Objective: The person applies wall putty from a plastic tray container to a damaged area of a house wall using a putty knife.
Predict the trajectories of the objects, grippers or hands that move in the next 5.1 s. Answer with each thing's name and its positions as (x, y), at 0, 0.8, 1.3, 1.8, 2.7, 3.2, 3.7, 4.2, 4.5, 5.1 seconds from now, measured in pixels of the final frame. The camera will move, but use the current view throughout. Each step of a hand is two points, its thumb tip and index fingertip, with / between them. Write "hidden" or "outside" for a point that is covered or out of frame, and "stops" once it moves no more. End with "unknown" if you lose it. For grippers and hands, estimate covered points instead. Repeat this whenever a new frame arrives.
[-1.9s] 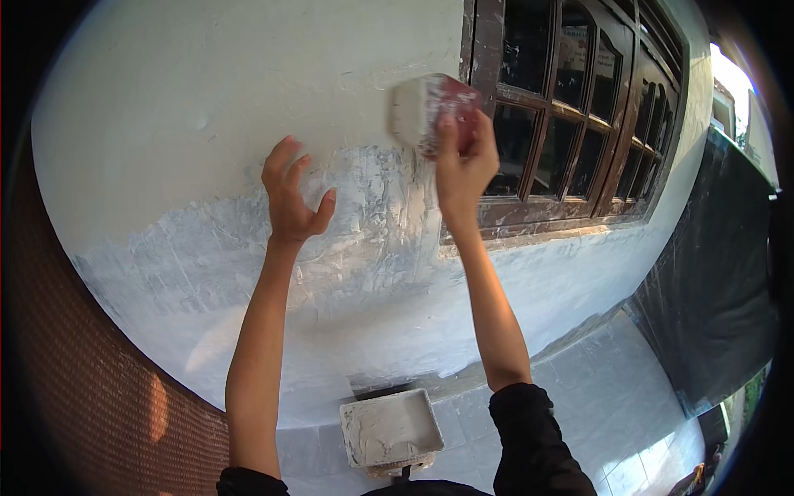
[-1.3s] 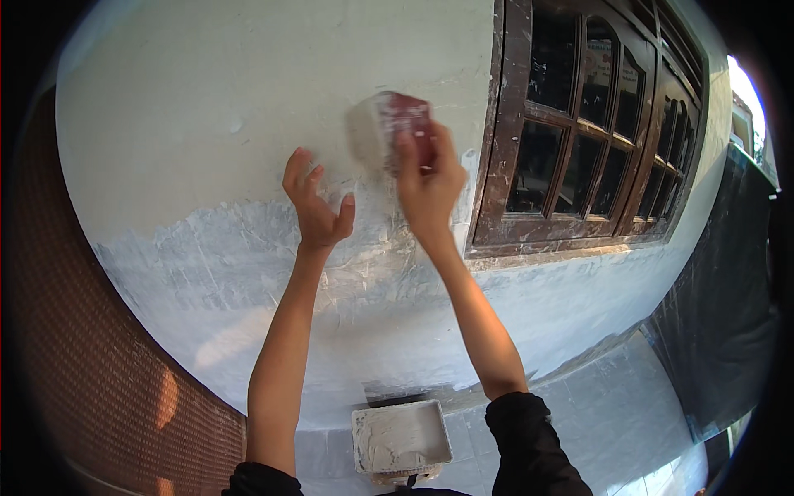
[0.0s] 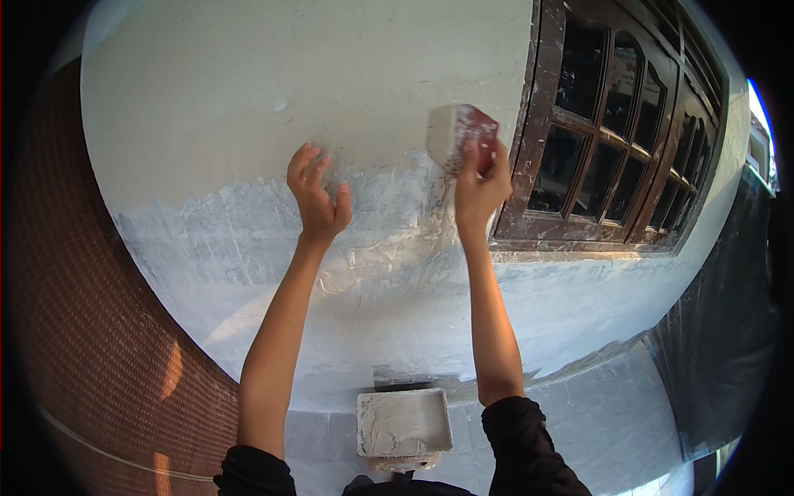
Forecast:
red plastic putty knife: (463, 138) (531, 138) (560, 140) (545, 145) (457, 118) (443, 134) (538, 155) (521, 272) (456, 381) (438, 433)
left hand: (342, 180)/(322, 155) (311, 180)/(296, 156) (306, 183)/(288, 158) (309, 180)/(287, 155) (312, 187)/(292, 164) (311, 187)/(292, 164) (318, 202)/(301, 173) (342, 334)/(325, 304) (363, 409)/(352, 388) (381, 460)/(369, 443)
right hand: (471, 142)/(481, 137) (535, 141)/(544, 137) (566, 142)/(572, 140) (554, 151)/(560, 144) (470, 123)/(482, 111) (454, 136)/(465, 124) (546, 160)/(550, 155) (529, 277)/(531, 269) (462, 381)/(464, 376) (444, 434)/(444, 427)

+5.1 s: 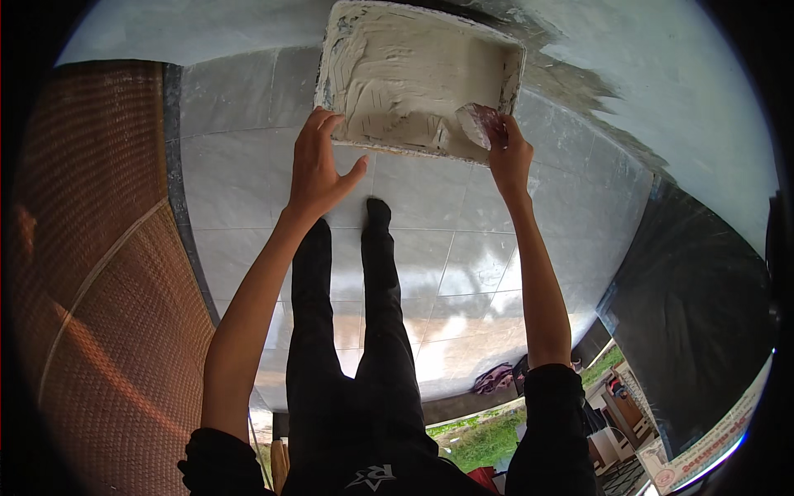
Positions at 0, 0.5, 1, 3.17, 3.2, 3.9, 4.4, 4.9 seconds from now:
red plastic putty knife: (480, 124) (472, 121) (445, 137) hidden hidden hidden hidden hidden
left hand: (360, 157)/(341, 116) (376, 150)/(339, 109) (383, 150)/(340, 107) unknown
right hand: (491, 131)/(495, 118) (483, 123)/(483, 111) (462, 139)/(458, 130) unknown

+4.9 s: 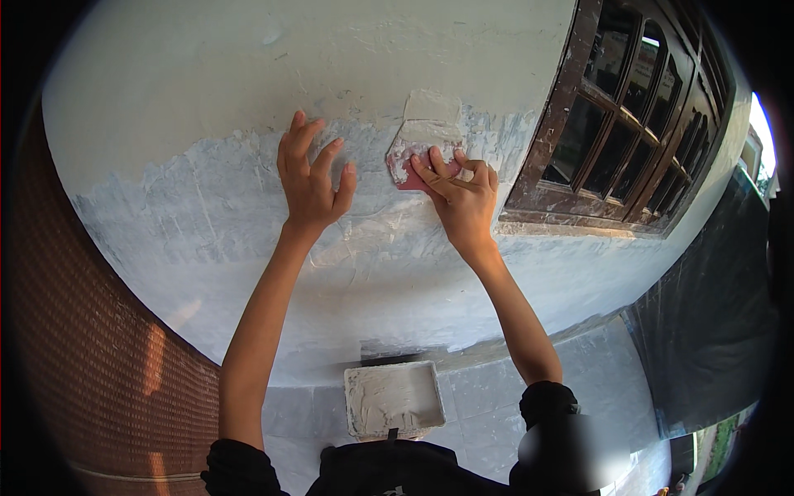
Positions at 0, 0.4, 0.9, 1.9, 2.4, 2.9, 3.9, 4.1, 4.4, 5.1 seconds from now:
red plastic putty knife: (424, 155) (425, 179) (479, 187) (496, 126) (488, 126) (489, 128) (509, 126) (538, 135) (544, 144) (475, 111)
left hand: (348, 163)/(338, 137) (356, 149)/(344, 123) (362, 149)/(358, 125) (359, 133)/(352, 108) unknown
right hand: (430, 185)/(416, 158) (429, 206)/(417, 183) (487, 197)/(493, 181) (504, 132)/(519, 123) (499, 133)/(513, 124) (498, 135)/(510, 124) (525, 131)/(533, 122) (542, 139)/(550, 130) (547, 149)/(553, 142) (486, 119)/(496, 108)

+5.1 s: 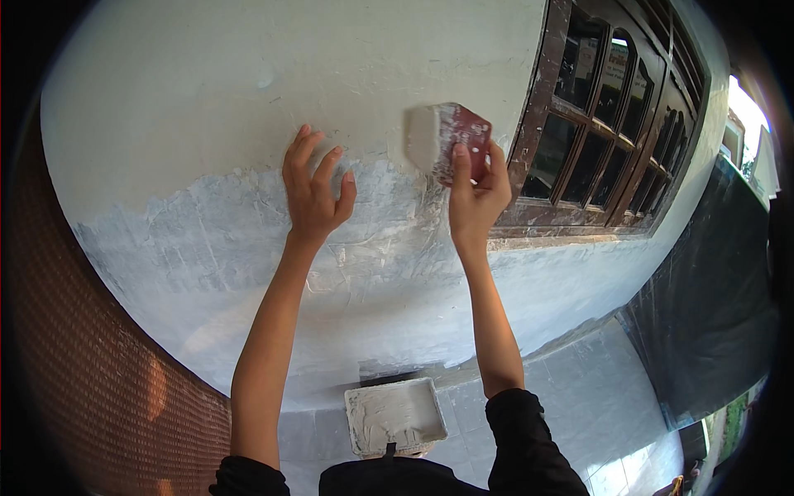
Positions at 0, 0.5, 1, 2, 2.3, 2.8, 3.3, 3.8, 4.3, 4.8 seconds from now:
red plastic putty knife: (452, 141) (471, 142) (501, 151) (526, 151) (528, 149) (539, 147) (446, 159) (483, 144) (471, 143) (422, 146)
right hand: (462, 148)/(471, 137) (483, 146)/(491, 137) (512, 156)/(518, 149) (541, 155)/(544, 148) (540, 153)/(545, 145) (551, 152)/(551, 145) (457, 169)/(467, 153) (493, 149)/(502, 138) (484, 148)/(493, 136) (434, 153)/(441, 141)

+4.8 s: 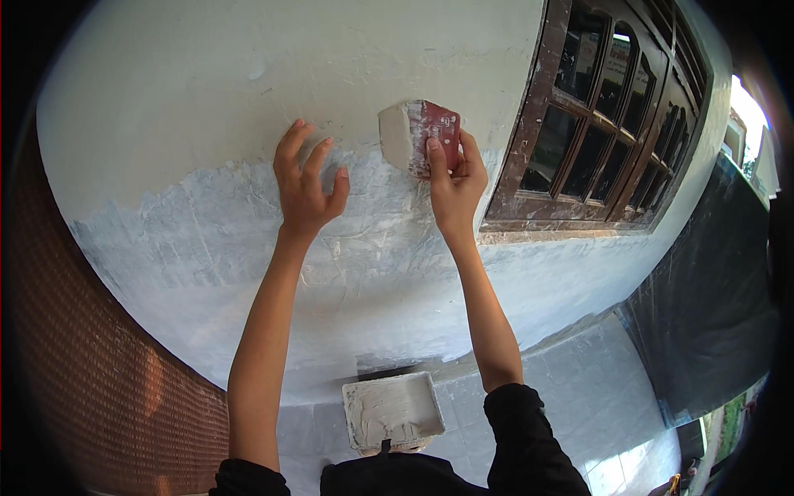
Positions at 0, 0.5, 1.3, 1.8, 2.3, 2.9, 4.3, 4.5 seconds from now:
red plastic putty knife: (419, 138) (442, 139) (517, 135) (547, 142) (534, 144) (469, 144) (503, 142) (515, 146)
right hand: (432, 144)/(439, 132) (452, 145)/(461, 133) (531, 143)/(536, 136) (558, 147)/(559, 139) (547, 150)/(549, 142) (480, 147)/(485, 134) (516, 148)/(518, 139) (527, 153)/(531, 145)

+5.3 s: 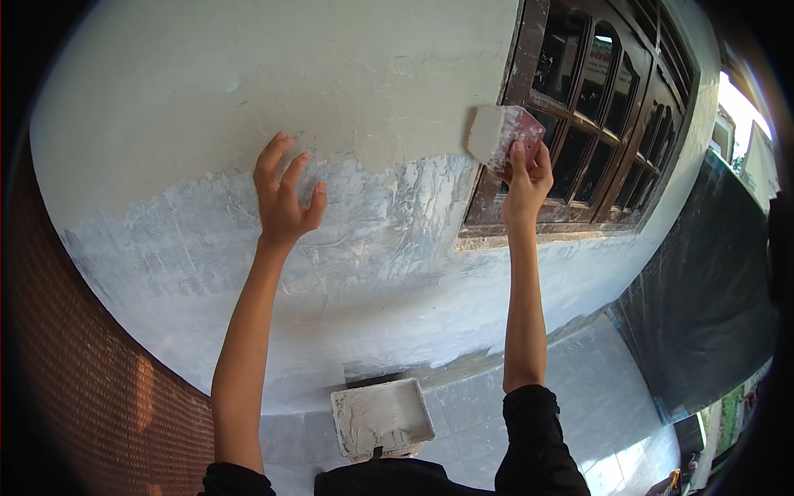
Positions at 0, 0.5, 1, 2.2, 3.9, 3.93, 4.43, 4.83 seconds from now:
red plastic putty knife: (506, 139) (516, 153) (495, 149) (440, 136) (515, 164) (517, 162) (493, 157) (512, 159)
right hand: (516, 143)/(518, 134) (526, 156)/(529, 148) (507, 155)/(511, 145) (444, 139)/(451, 130) (518, 166)/(523, 159) (525, 166)/(530, 161) (505, 162)/(509, 153) (524, 161)/(526, 153)

